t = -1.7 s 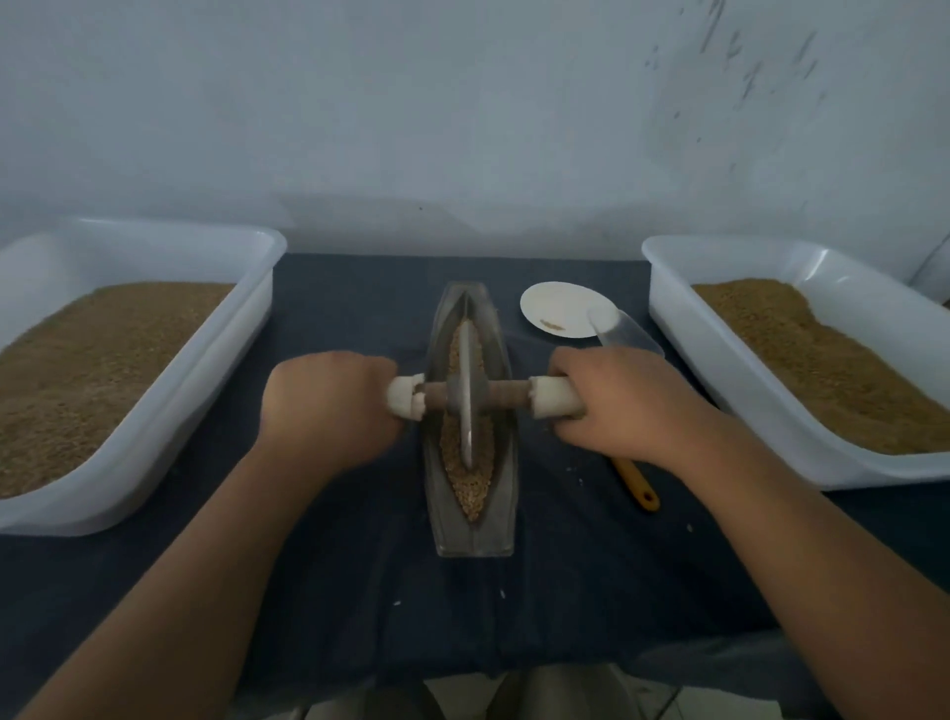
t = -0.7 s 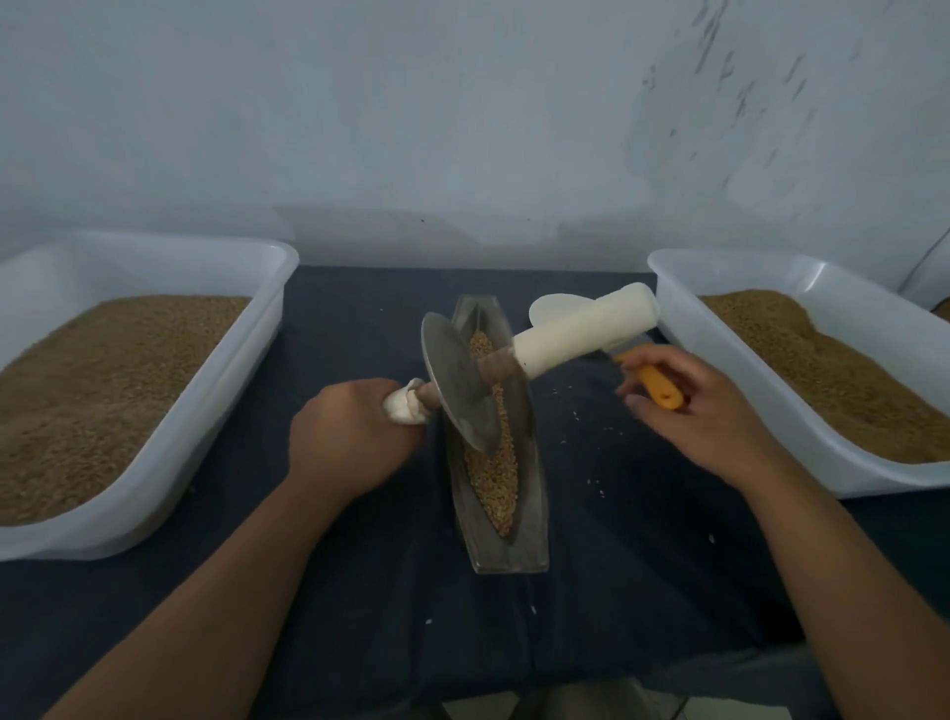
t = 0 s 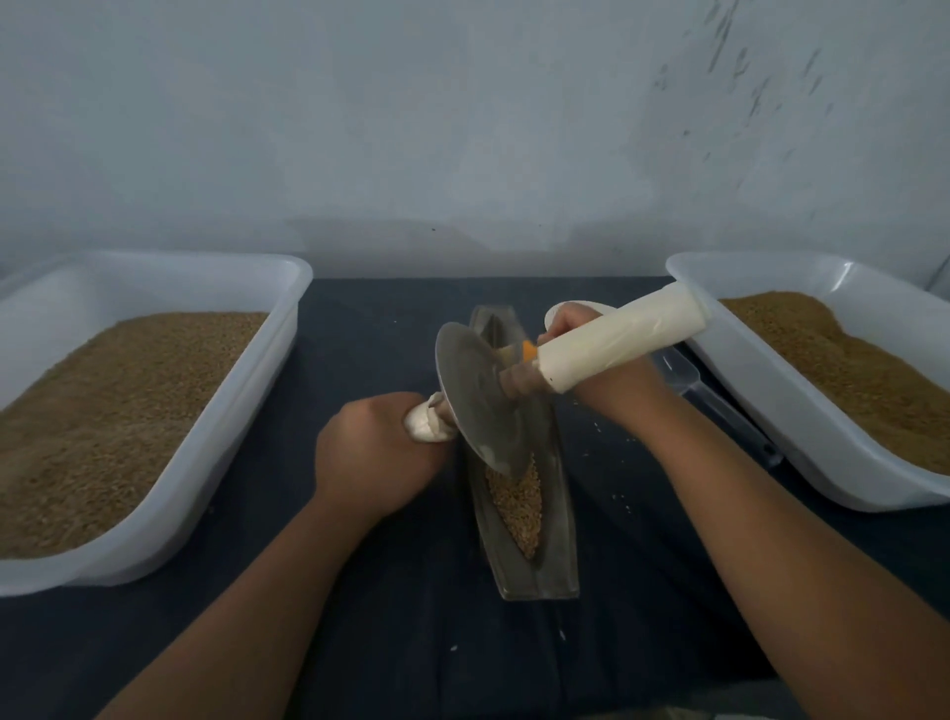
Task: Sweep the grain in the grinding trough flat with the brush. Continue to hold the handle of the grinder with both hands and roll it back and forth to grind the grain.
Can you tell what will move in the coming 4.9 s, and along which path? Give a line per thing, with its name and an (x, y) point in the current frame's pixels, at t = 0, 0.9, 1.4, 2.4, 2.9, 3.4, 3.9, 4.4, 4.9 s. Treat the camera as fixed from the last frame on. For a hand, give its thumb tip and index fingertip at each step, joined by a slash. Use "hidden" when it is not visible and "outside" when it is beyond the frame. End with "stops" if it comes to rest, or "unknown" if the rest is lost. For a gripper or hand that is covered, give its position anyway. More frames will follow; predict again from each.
metal grinding wheel with white handles: (485, 396) (461, 365) (465, 366) (463, 362) (457, 355) (461, 358) (471, 372) (494, 405) (511, 393)
orange-handled brush: (534, 350) (609, 434) (568, 431) (562, 415) (576, 422) (629, 429) (700, 424) (679, 472) (679, 472)
left hand: (448, 427)/(423, 444) (427, 403)/(413, 429) (431, 409)/(413, 426) (427, 405)/(409, 428) (424, 406)/(415, 417) (426, 407)/(410, 426) (430, 411)/(411, 433) (440, 415)/(404, 439) (437, 405)/(413, 405)
right hand: (543, 361)/(548, 351) (603, 357)/(612, 406) (551, 374)/(570, 418) (546, 357)/(566, 402) (569, 365)/(575, 408) (628, 381)/(623, 420) (700, 435)/(686, 412) (645, 420)/(649, 327) (585, 404)/(617, 400)

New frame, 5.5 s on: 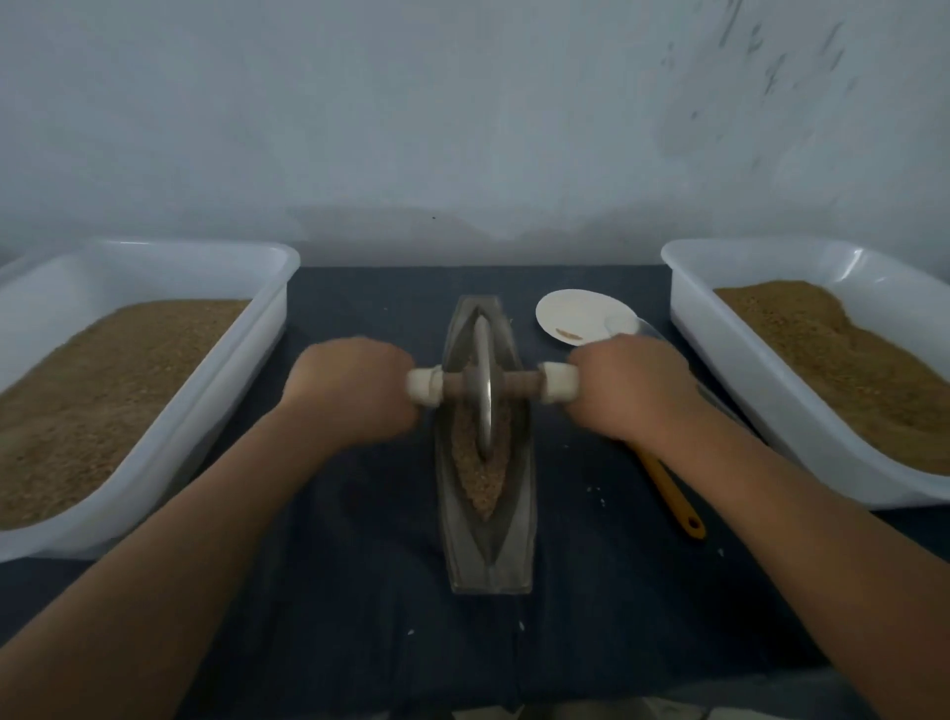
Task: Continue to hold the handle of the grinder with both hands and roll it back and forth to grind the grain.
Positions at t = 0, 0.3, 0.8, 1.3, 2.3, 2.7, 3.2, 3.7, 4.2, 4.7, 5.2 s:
metal grinding wheel with white handles: (484, 384) (490, 374) (491, 349) (476, 352) (494, 409) (493, 390) (490, 357) (477, 346) (481, 374) (486, 410) (483, 415)
left hand: (415, 398)/(385, 401) (414, 388)/(395, 390) (420, 358)/(401, 360) (415, 371)/(394, 377) (409, 416)/(382, 414) (412, 397)/(390, 400) (419, 368)/(399, 368) (421, 362)/(396, 366) (418, 382)/(388, 388) (409, 422)/(374, 421) (401, 432)/(371, 435)
right hand: (571, 394)/(590, 394) (569, 385)/(590, 384) (558, 361)/(579, 366) (568, 358)/(584, 356) (571, 431)/(605, 427) (568, 401)/(594, 404) (555, 366)/(577, 373) (564, 346)/(584, 350) (567, 381)/(592, 381) (574, 424)/(603, 422) (583, 425)/(610, 419)

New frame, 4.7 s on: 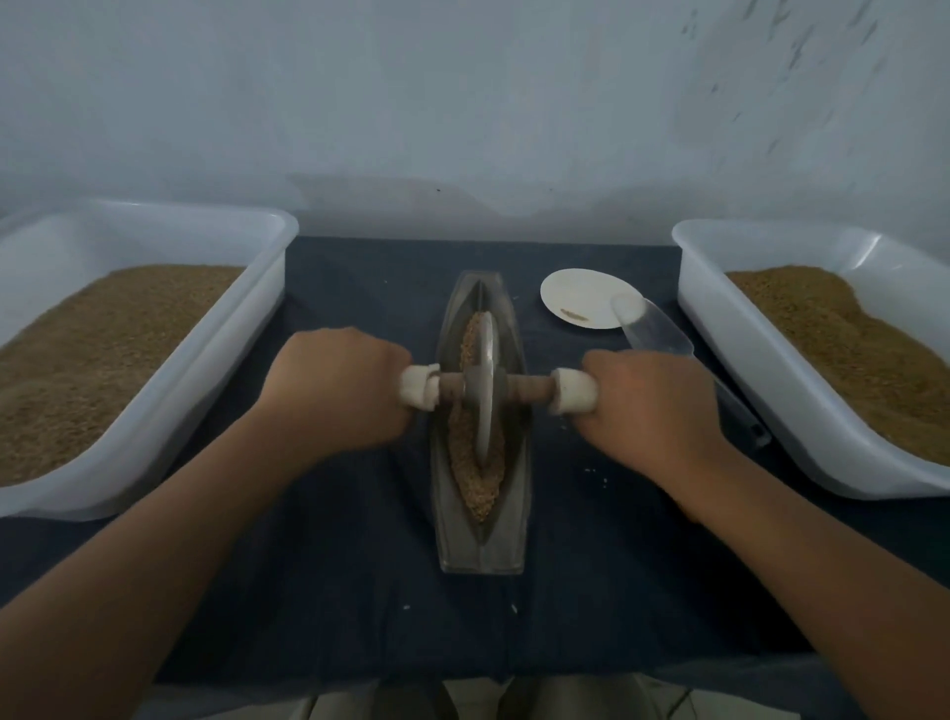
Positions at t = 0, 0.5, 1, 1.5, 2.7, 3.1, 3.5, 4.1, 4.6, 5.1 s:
metal grinding wheel with white handles: (485, 387) (481, 392) (489, 350) (491, 314) (481, 338) (486, 398) (491, 319) (477, 322) (485, 365) (484, 396)
left hand: (406, 397)/(371, 395) (398, 406)/(367, 409) (416, 354)/(391, 357) (429, 320)/(396, 323) (415, 343)/(385, 351) (394, 404)/(368, 404) (423, 324)/(400, 328) (424, 322)/(394, 338) (410, 370)/(377, 369) (398, 410)/(364, 411)
right hand: (574, 404)/(603, 403) (582, 406)/(611, 400) (561, 355)/(591, 365) (561, 320)/(583, 333) (573, 343)/(591, 347) (574, 415)/(607, 410) (569, 327)/(582, 334) (581, 335)/(591, 335) (566, 374)/(597, 376) (578, 406)/(609, 400)

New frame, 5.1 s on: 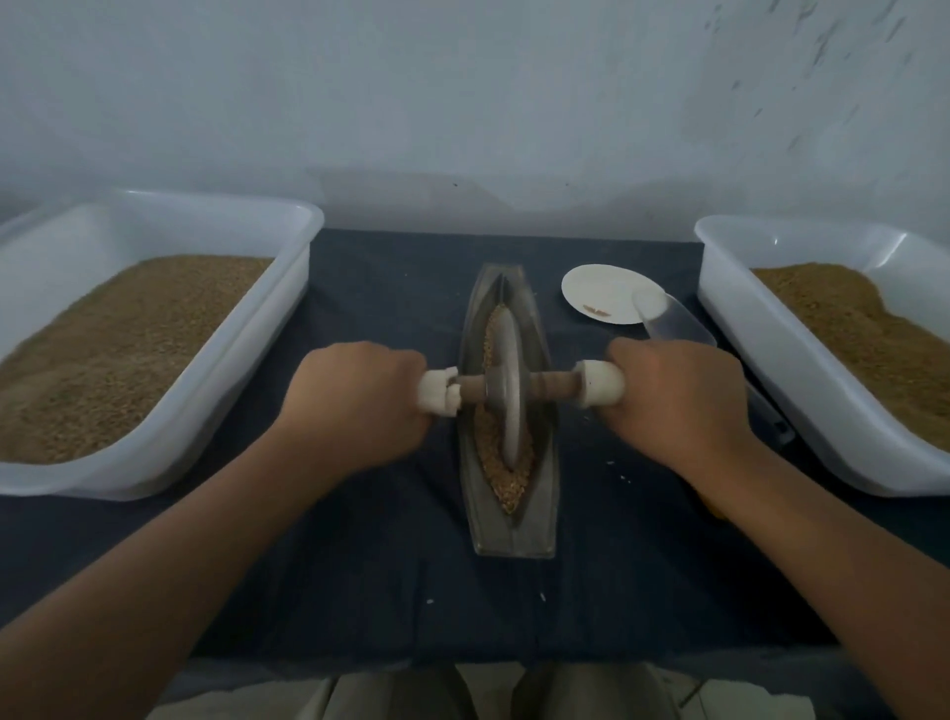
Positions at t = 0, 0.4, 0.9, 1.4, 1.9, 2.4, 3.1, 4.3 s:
metal grinding wheel with white handles: (509, 387) (508, 338) (502, 311) (508, 342) (507, 392) (501, 375) (512, 390) (499, 380)
left hand: (424, 399)/(392, 399) (440, 339)/(411, 345) (447, 319)/(418, 331) (436, 349)/(405, 355) (423, 406)/(389, 411) (424, 387)/(394, 394) (421, 402)/(391, 397) (420, 394)/(390, 398)
right hand: (602, 399)/(634, 393) (590, 344)/(619, 348) (592, 318)/(607, 321) (584, 345)/(615, 348) (605, 403)/(639, 397) (604, 373)/(632, 376) (604, 411)/(640, 407) (601, 390)/(632, 384)

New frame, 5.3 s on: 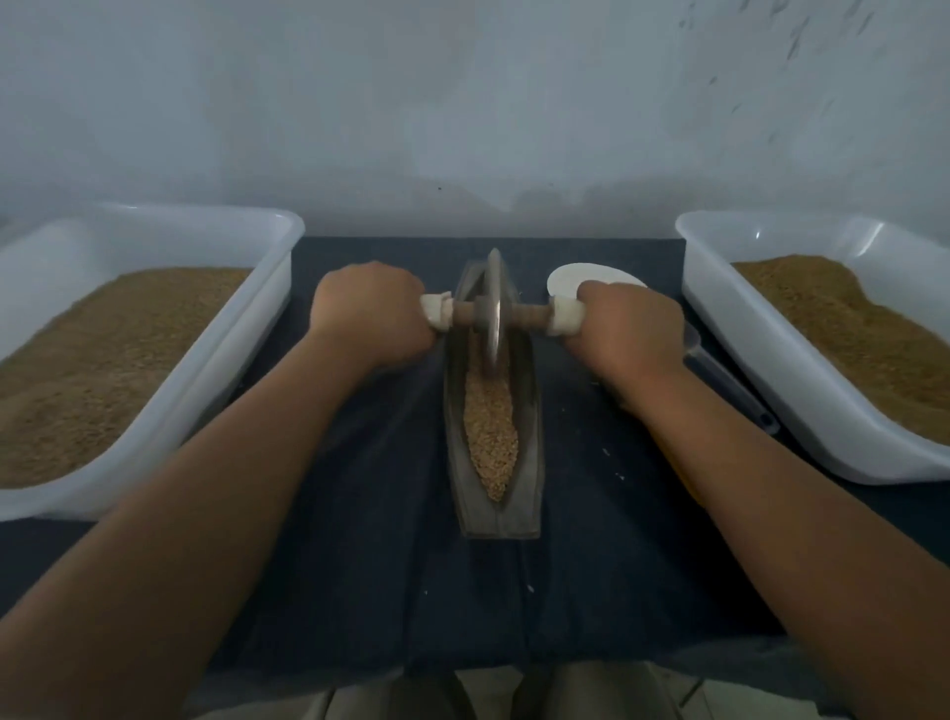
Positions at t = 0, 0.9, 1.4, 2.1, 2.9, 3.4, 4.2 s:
metal grinding wheel with white handles: (494, 313) (500, 380) (486, 346) (496, 373) (493, 367) (489, 375) (490, 355)
left hand: (431, 321)/(399, 325) (409, 393)/(381, 388) (415, 357)/(383, 370) (411, 385)/(381, 382) (421, 371)/(380, 383) (412, 383)/(379, 389) (423, 356)/(385, 368)
right hand: (566, 317)/(589, 326) (578, 390)/(618, 394) (588, 344)/(607, 341) (586, 378)/(617, 380) (577, 376)/(615, 374) (586, 389)/(617, 384) (576, 360)/(606, 359)

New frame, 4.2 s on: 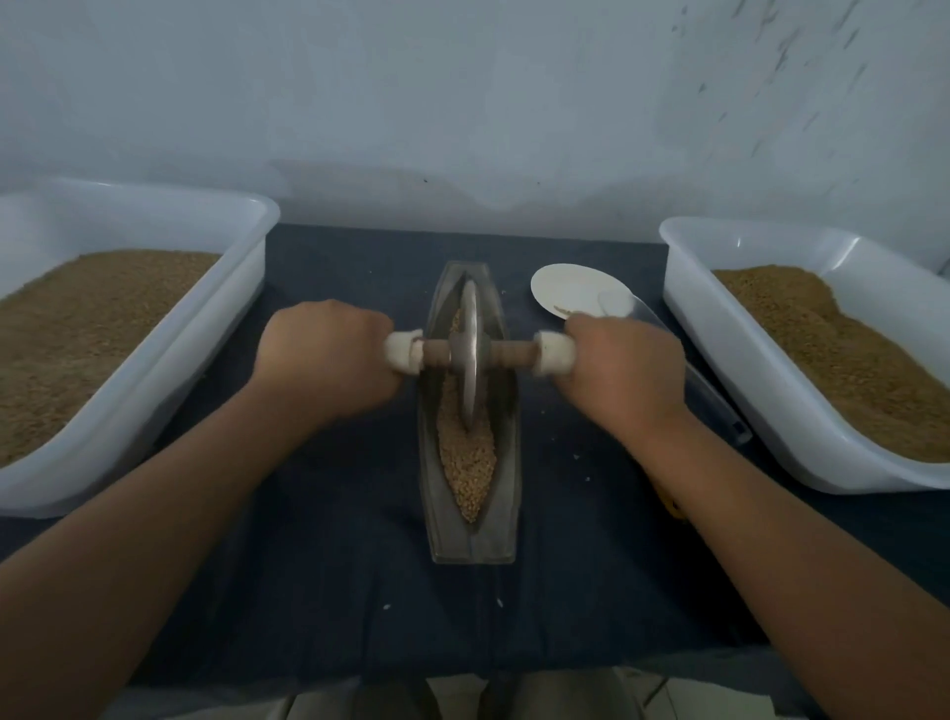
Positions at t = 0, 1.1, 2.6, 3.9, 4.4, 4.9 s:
metal grinding wheel with white handles: (469, 353) (470, 389) (473, 375) (479, 371) (474, 394) (469, 341)
left hand: (400, 352)/(360, 363) (384, 399)/(352, 400) (388, 382)/(358, 379) (393, 372)/(366, 365) (380, 409)/(353, 402) (397, 345)/(370, 351)
right hand: (557, 362)/(586, 362) (566, 408)/(600, 400) (558, 392)/(593, 388) (556, 391)/(588, 389) (567, 401)/(594, 401) (560, 343)/(578, 344)

